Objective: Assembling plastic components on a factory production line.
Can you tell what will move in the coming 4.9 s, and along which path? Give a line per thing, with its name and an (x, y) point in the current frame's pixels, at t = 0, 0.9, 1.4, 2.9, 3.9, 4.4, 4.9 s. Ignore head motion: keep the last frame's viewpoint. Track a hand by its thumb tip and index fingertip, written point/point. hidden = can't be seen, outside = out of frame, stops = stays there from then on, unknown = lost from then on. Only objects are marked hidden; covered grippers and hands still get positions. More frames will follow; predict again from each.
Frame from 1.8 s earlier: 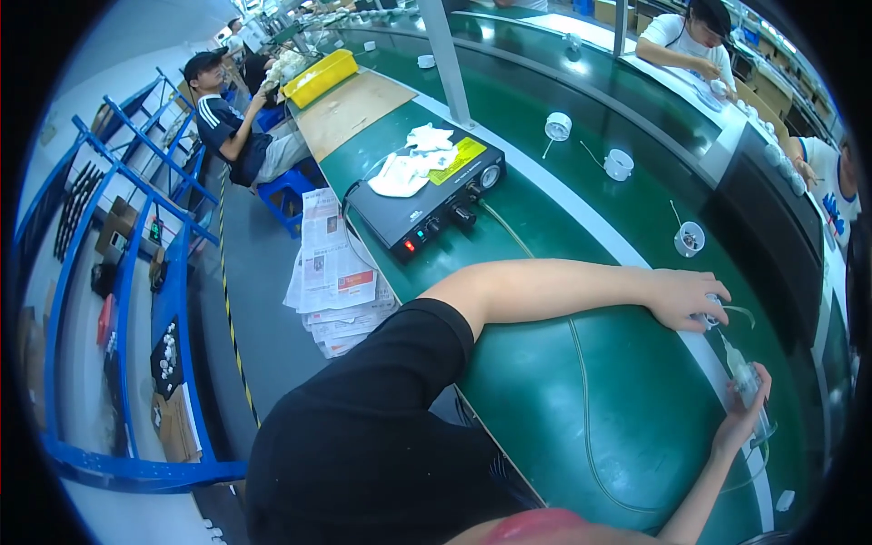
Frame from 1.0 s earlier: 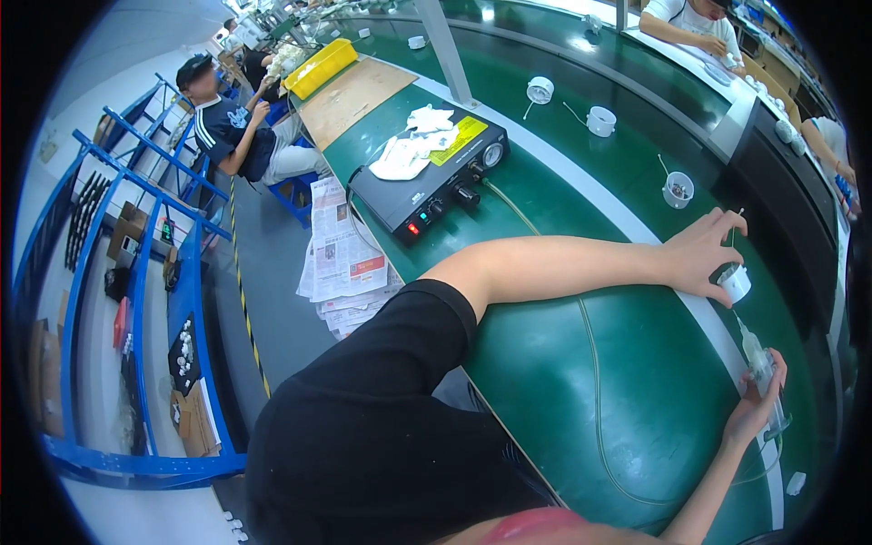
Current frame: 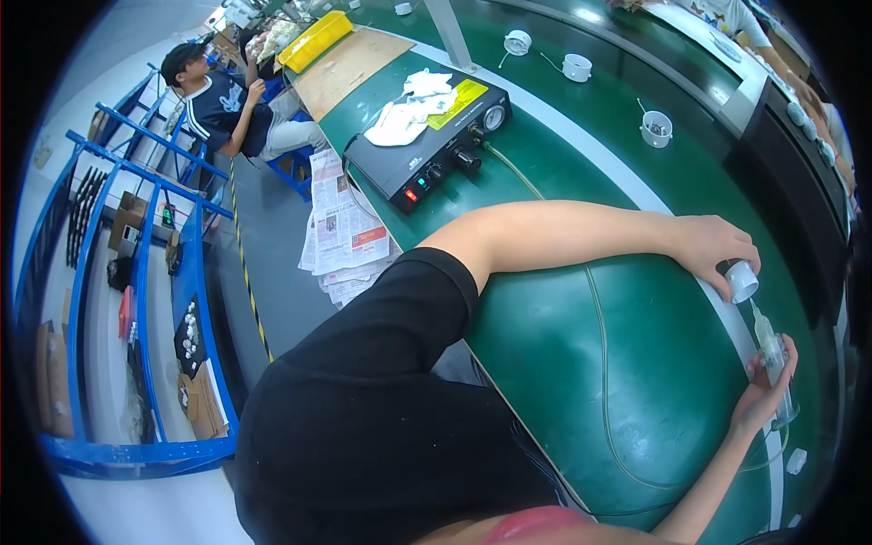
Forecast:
clear glue dispenser syringe: (774, 357) (769, 358) (774, 366) (767, 368) (768, 437) (760, 485) (764, 449)
round white plastic housing: (740, 281) (738, 279) (734, 274) (719, 210) (719, 219) stops
left hand: (722, 306)/(745, 274) (720, 298)/(744, 270) (720, 287)/(750, 266) (718, 225)/(739, 204) (731, 314)/(749, 317) (737, 354)/(749, 352) (737, 337)/(746, 333)
right hand: (789, 362)/(782, 337) (780, 358)/(781, 335) (772, 348)/(779, 331) (753, 355)/(767, 341) (756, 432)/(771, 410) (747, 486)/(766, 461) (754, 446)/(767, 427)

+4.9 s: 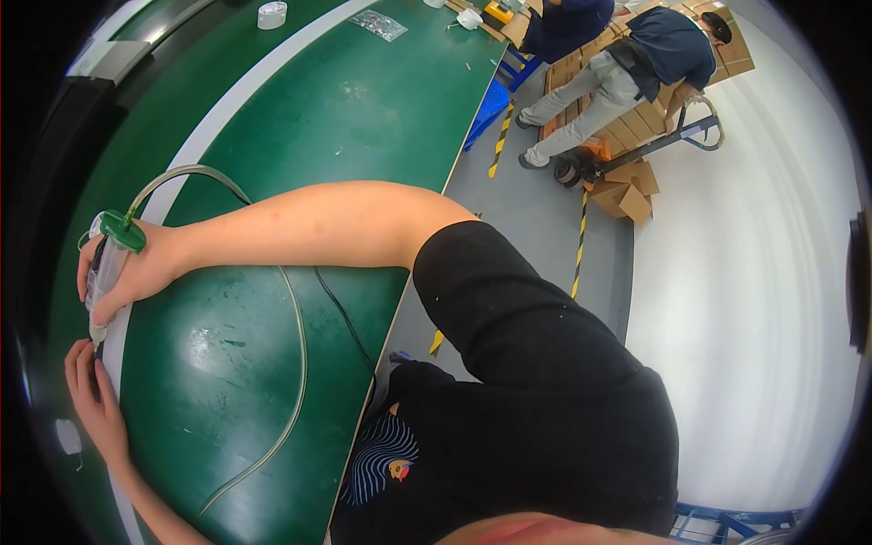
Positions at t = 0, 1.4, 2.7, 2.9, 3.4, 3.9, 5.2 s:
clear glue dispenser syringe: (108, 272) (109, 265) (121, 255) (121, 254) (121, 256) (106, 263) (92, 232)
round white plastic housing: (98, 225) (98, 225) (83, 369) (85, 371) (83, 374) (84, 346) hidden
round white plastic housing: (271, 15) (271, 15) (271, 15) (271, 15) (271, 15) (271, 15) (68, 230)
left hand: (91, 364)/(86, 345) (91, 363)/(55, 338) (110, 366)/(80, 336) (110, 365)/(81, 335) (111, 363)/(81, 333) (95, 363)/(67, 336) (85, 363)/(60, 329)
right hand: (103, 329)/(93, 299) (101, 311)/(89, 291) (106, 300)/(97, 278) (106, 301)/(93, 275) (108, 305)/(93, 278) (100, 325)/(88, 289) (67, 256)/(74, 250)

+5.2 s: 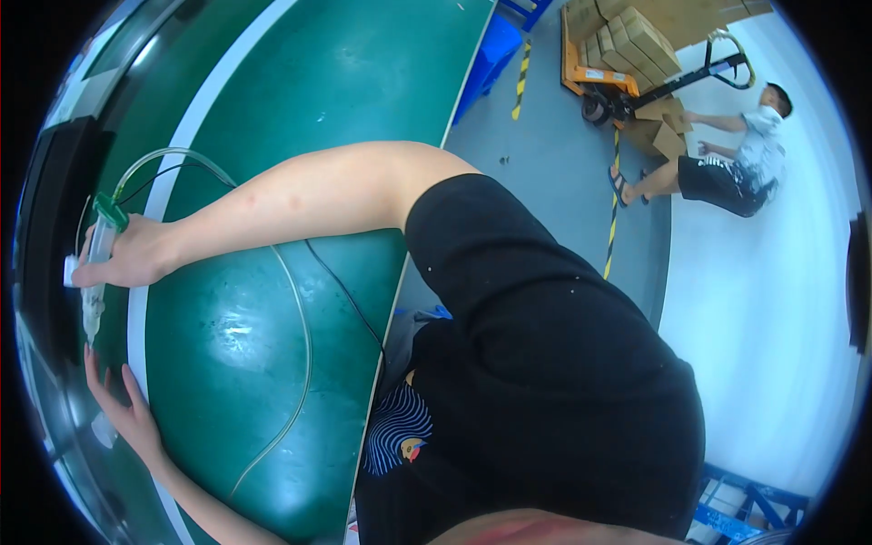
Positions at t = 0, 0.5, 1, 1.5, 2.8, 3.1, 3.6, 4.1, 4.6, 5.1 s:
clear glue dispenser syringe: (98, 259) (103, 278) (99, 281) (87, 257) (101, 256) (108, 247) (108, 255) (37, 221) hidden hidden
round white plastic housing: (72, 270) (82, 295) (85, 346) (85, 346) (75, 365) (77, 400) (96, 408) (95, 333) (32, 241) hidden
right hand: (79, 287)/(87, 278) (91, 304)/(105, 304) (85, 300)/(94, 296) (74, 260)/(82, 260) (82, 268)/(111, 281) (89, 259)/(127, 279) (89, 271)/(125, 292) (94, 274)/(105, 300) (68, 166)/(69, 194) unknown

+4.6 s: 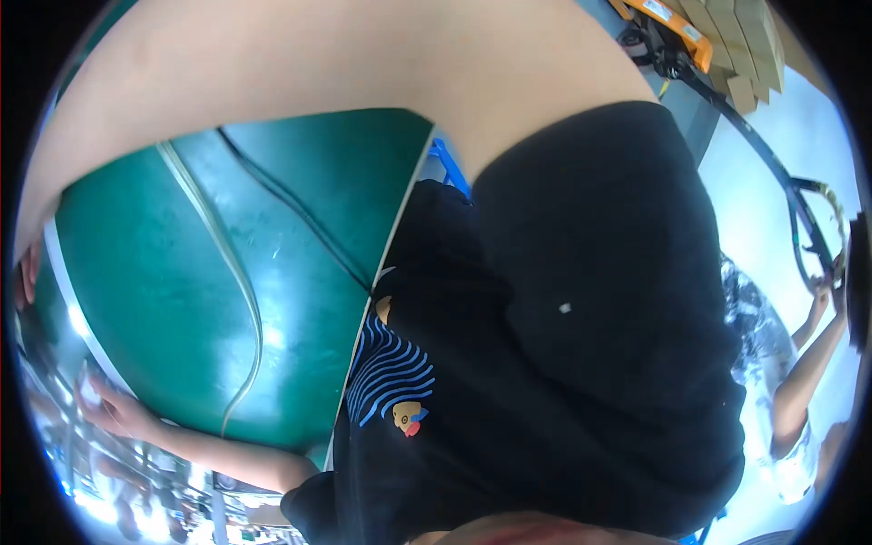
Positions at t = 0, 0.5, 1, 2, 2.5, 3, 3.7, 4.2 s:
clear glue dispenser syringe: hidden hidden (41, 286) (126, 331) (219, 423) (244, 445) (278, 464) (300, 461)
round white plastic housing: (90, 386) hidden (265, 484) (307, 537) outside outside outside outside

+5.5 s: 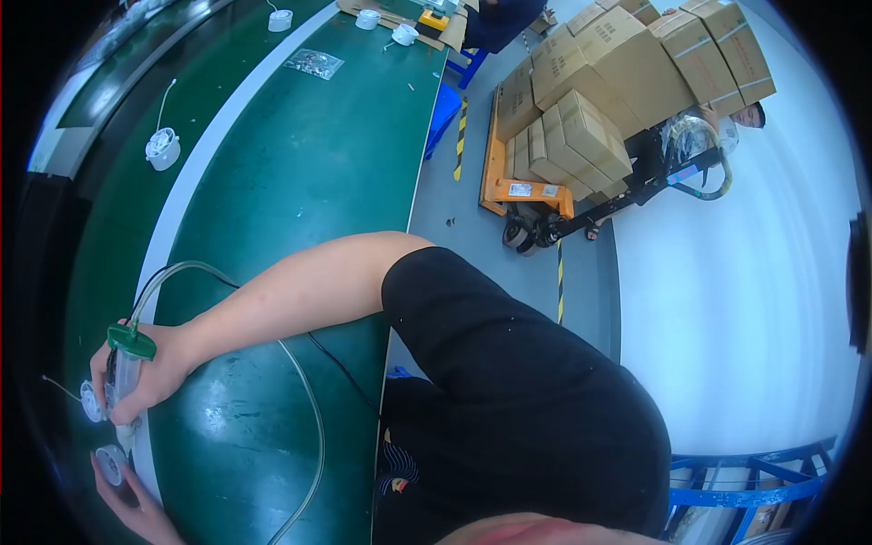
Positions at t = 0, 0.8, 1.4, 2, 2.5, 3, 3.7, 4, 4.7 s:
clear glue dispenser syringe: (125, 377) (121, 377) (126, 356) (127, 350) (129, 349) (133, 347) (119, 325) (108, 329) (119, 342)
round white plastic housing: (93, 399) (93, 399) (93, 399) (114, 495) (131, 512) (134, 530) hidden hidden hidden
round white plastic housing: (162, 149) (162, 149) (162, 149) (162, 149) (162, 149) (162, 149) (162, 149) (102, 381) (120, 473)
left hand: (115, 471)/(88, 455) (111, 469)/(86, 454) (129, 466)/(93, 447) (130, 458)/(99, 446) (155, 460)/(112, 438) (158, 462)/(112, 440) (114, 472)/(80, 473) (128, 462)/(98, 448) (142, 457)/(105, 442)
right hand: (121, 431)/(109, 411) (120, 427)/(110, 406) (111, 377)/(105, 372) (112, 360)/(108, 358) (118, 376)/(109, 364) (124, 376)/(109, 361) (103, 337)/(94, 331) (83, 304)/(83, 327) (107, 356)/(96, 351)

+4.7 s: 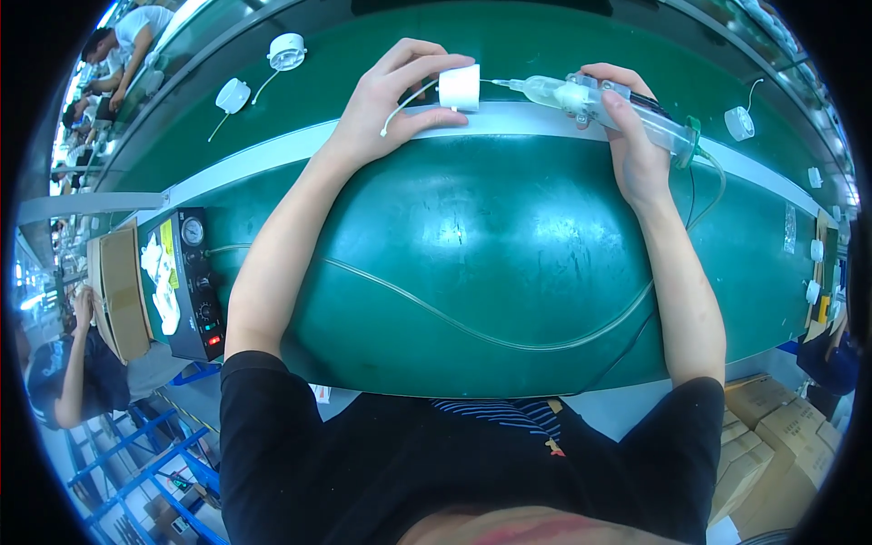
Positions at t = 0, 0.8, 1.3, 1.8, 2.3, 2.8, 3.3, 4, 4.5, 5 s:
clear glue dispenser syringe: (616, 112) (603, 114) (605, 115) (608, 116) (611, 117) (590, 123) (585, 121) (584, 120) (600, 120) (600, 116)
round white plastic housing: (459, 87) (470, 88) (472, 88) (472, 88) (468, 73) (442, 35) stops
left hand: (460, 117)/(465, 66) (458, 116)/(476, 66) (458, 116)/(476, 67) (458, 114)/(476, 64) (445, 97)/(457, 48) (434, 96)/(448, 81) (434, 94)/(446, 86) (431, 91)/(442, 86) (432, 95)/(449, 79) (434, 91)/(461, 46)
right hand: (606, 97)/(584, 72) (571, 106)/(564, 80) (572, 106)/(567, 80) unknown

